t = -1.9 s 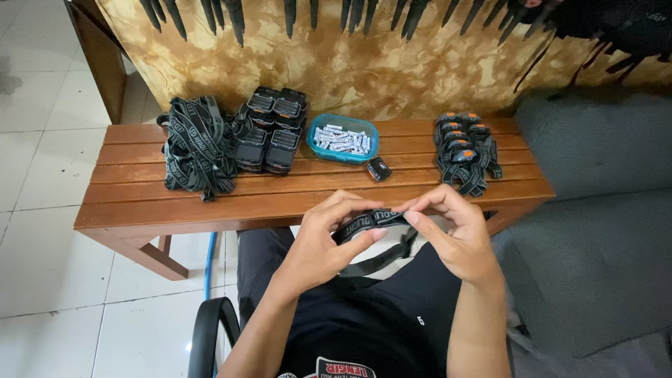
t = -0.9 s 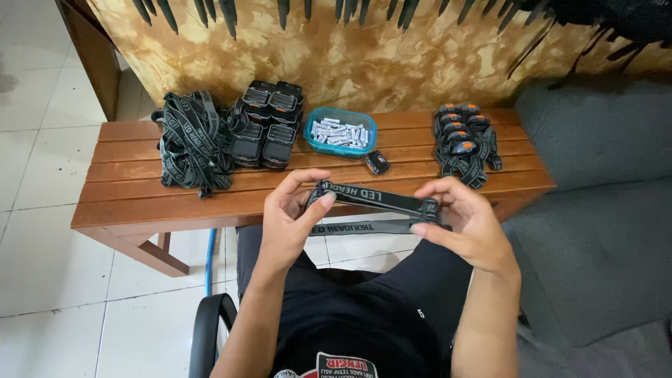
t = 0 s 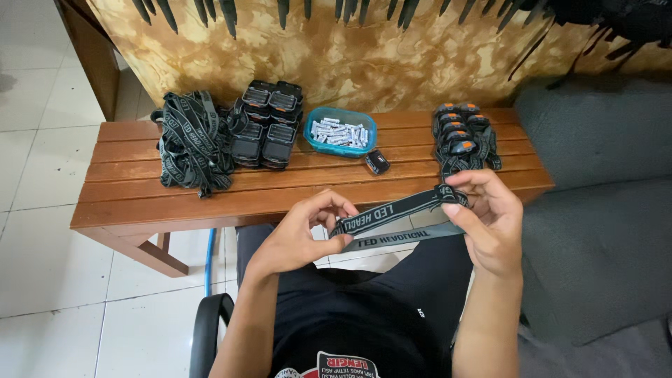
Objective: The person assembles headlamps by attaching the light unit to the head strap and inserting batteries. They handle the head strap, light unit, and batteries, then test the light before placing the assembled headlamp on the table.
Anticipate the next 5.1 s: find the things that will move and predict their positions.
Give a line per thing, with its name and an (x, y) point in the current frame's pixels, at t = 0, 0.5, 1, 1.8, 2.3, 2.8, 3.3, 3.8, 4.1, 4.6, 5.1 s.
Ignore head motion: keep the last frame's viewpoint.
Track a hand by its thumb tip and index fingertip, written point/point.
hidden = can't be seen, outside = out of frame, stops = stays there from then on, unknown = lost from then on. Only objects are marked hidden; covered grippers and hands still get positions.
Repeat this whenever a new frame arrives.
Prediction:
black and grey LED HEADLIGHT head strap: (395, 218) (419, 221) (400, 211) (420, 219) (418, 219) (411, 217) (402, 214) (385, 204) (417, 197) (398, 185) (386, 203)
left hand: (347, 239)/(353, 211) (374, 239)/(378, 207) (398, 206)/(395, 193) (403, 206)/(401, 204) (406, 215)/(400, 211) (383, 194)/(384, 202) (383, 191)/(385, 199) (371, 199)/(358, 185) (373, 197)/(371, 180) (396, 185)/(401, 169) (400, 187)/(405, 177)
right hand: (447, 202)/(453, 178) (426, 219)/(429, 190) (419, 210)/(419, 191) (409, 228)/(406, 192) (412, 224)/(414, 199) (417, 225)/(424, 201) (431, 213)/(435, 194) (408, 233)/(405, 217) (446, 203)/(457, 191) (409, 184)/(408, 174) (382, 207)/(394, 176)

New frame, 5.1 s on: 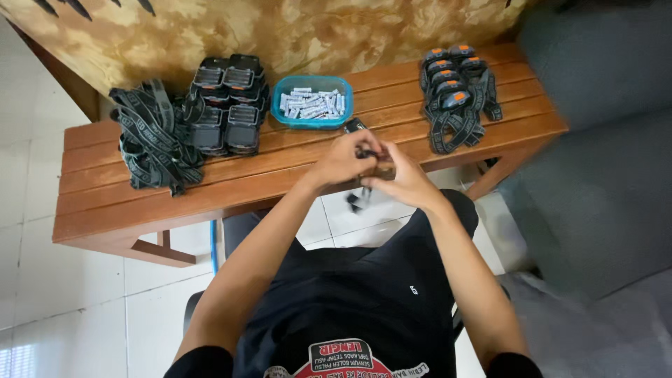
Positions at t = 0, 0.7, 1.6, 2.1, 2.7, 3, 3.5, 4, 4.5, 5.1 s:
black and grey LED HEADLIGHT head strap: (363, 178) (403, 193) (370, 176) (353, 200) (348, 200) (363, 190) (358, 193) (346, 181) (335, 184) (333, 170)
black headlamp light unit with orange button: (355, 126) (346, 138) (328, 166) (304, 184) (297, 195) (275, 192) (251, 190) (218, 168) (233, 161) (255, 149)
left hand: (378, 159)/(383, 147) (370, 155)/(363, 131) (355, 162)/(344, 142) (327, 165)/(325, 153) (339, 176)/(339, 145) (341, 185)/(323, 137) (318, 182)/(294, 143) (279, 161)/(244, 132) (295, 149)/(261, 121) (318, 137)/(282, 105)
right hand: (357, 185)/(369, 148) (396, 157)/(392, 148) (369, 163)/(370, 153) (357, 166)/(361, 162) (364, 166)/(358, 169) (381, 157)/(379, 147) (393, 171)/(387, 154) (393, 187)/(395, 154) (345, 202)/(347, 188) (351, 200)/(364, 155)

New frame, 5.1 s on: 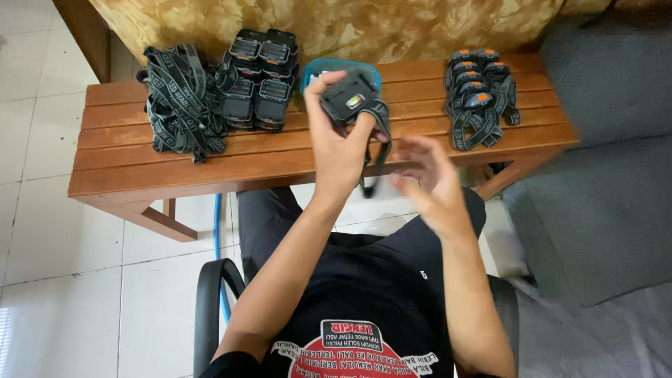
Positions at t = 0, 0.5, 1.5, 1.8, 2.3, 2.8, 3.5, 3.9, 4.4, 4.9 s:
black and grey LED HEADLIGHT head strap: (378, 145) (394, 164) (383, 155) (405, 162) (387, 168) (413, 171) (435, 194) (435, 212) (430, 195) (422, 200)
black headlamp light unit with orange button: (349, 98) (369, 97) (326, 95) (335, 116) (381, 129) (347, 127) (384, 140) (408, 163) (395, 167) (387, 162)
left hand: (368, 111)/(339, 76) (384, 106)/(368, 80) (346, 117)/(326, 75) (350, 135)/(338, 95) (387, 159)/(387, 105) (358, 153)/(350, 100) (381, 154)/(385, 120) (406, 168)/(414, 142) (405, 173)/(409, 138) (406, 179)/(402, 133)
right hand: (388, 178)/(404, 137) (398, 180)/(398, 159) (397, 202)/(394, 182) (465, 174)/(468, 173) (385, 189)/(396, 143) (430, 179)/(438, 150) (437, 168)/(432, 178) (472, 194)/(453, 182) (439, 161)/(433, 157) (421, 170)/(419, 173)

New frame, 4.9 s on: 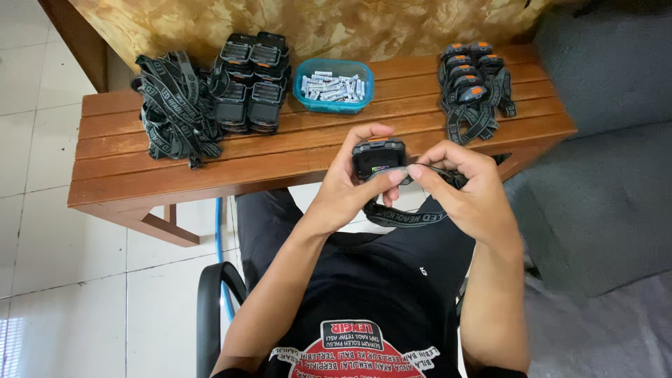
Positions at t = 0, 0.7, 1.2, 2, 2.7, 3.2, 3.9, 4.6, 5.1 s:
black and grey LED HEADLIGHT head strap: (416, 196) (417, 197) (405, 195) (388, 199) (395, 206) (395, 209) (393, 200) (423, 187) (418, 184)
black headlamp light unit with orange button: (379, 160) (378, 171) (373, 165) (423, 182) (425, 183) (440, 187) (432, 204) (496, 169) (503, 179)
left hand: (399, 176)/(393, 129) (386, 162)/(390, 146) (366, 150)/(377, 141) (380, 178)/(385, 182) (398, 185)/(399, 189) (406, 197)/(404, 199) (394, 167)/(392, 170) (403, 198)/(388, 194) (385, 186)/(377, 176)
right hand: (413, 166)/(411, 170) (427, 162)/(429, 180) (412, 169)/(408, 174) (412, 198)/(421, 167) (430, 184)/(404, 163) (419, 200)/(420, 158) (420, 204)/(411, 185) (469, 174)/(502, 158) (460, 186)/(502, 153)

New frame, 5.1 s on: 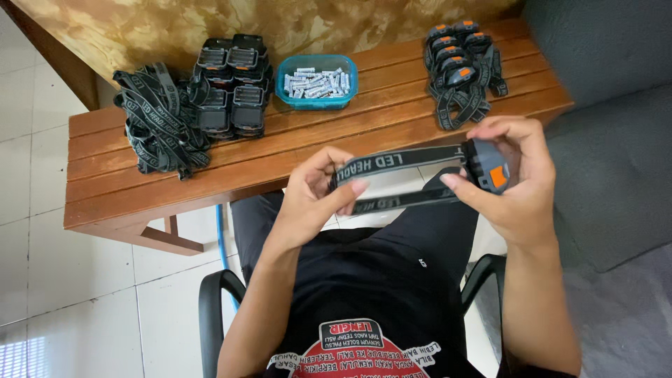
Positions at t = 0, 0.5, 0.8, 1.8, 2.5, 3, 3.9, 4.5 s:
black and grey LED HEADLIGHT head strap: (399, 178) (425, 189) (397, 196) (405, 207) (426, 171) (437, 171) (396, 148) (376, 188)
black headlamp light unit with orange button: (486, 166) (459, 185) (459, 197) (465, 172) (454, 159) (491, 140) (458, 158) (402, 161)
left hand: (365, 184)/(356, 174) (411, 205)/(396, 150) (399, 190)/(382, 194) (398, 212)/(403, 216) (409, 197)/(400, 164) (419, 216)/(411, 206) (356, 150)/(356, 134) (384, 160)/(394, 158)
right hand: (444, 177)/(483, 138) (419, 200)/(441, 148) (412, 219)/(428, 158) (431, 174)/(437, 149) (450, 140)/(445, 123) (482, 128)/(484, 107) (427, 171)/(454, 132) (388, 176)/(392, 138)

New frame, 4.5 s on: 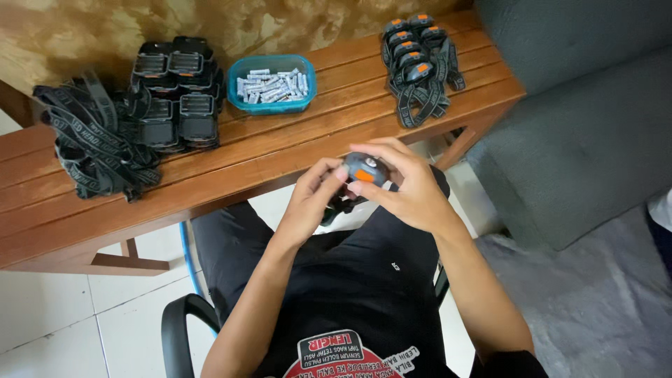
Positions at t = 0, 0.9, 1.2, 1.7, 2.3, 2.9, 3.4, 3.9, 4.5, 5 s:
black and grey LED HEADLIGHT head strap: (340, 200) (359, 190) (382, 155) (459, 133) (427, 136) (425, 138) (425, 144) (426, 141) (456, 120) (457, 78)
black headlamp light unit with orange button: (364, 170) (382, 145) (423, 124) (465, 120) (444, 130) (448, 130) (448, 135) (451, 134) (480, 101) (454, 39)
left hand: (346, 170)/(357, 166) (358, 188)/(355, 192) (356, 175)/(354, 169) (433, 74)/(434, 68) (455, 81)/(438, 70) (480, 74)/(467, 49) (436, 52)/(436, 30) (434, 48)/(439, 24) (430, 49)/(423, 21) (431, 44)/(430, 14)
right hand: (351, 188)/(352, 147) (375, 157)/(378, 131) (414, 131)/(423, 113) (458, 125)/(476, 111) (439, 139)/(451, 120) (442, 137)/(455, 122) (442, 141)/(455, 127) (444, 139)/(457, 127) (472, 106)/(488, 90) (450, 47)/(448, 29)

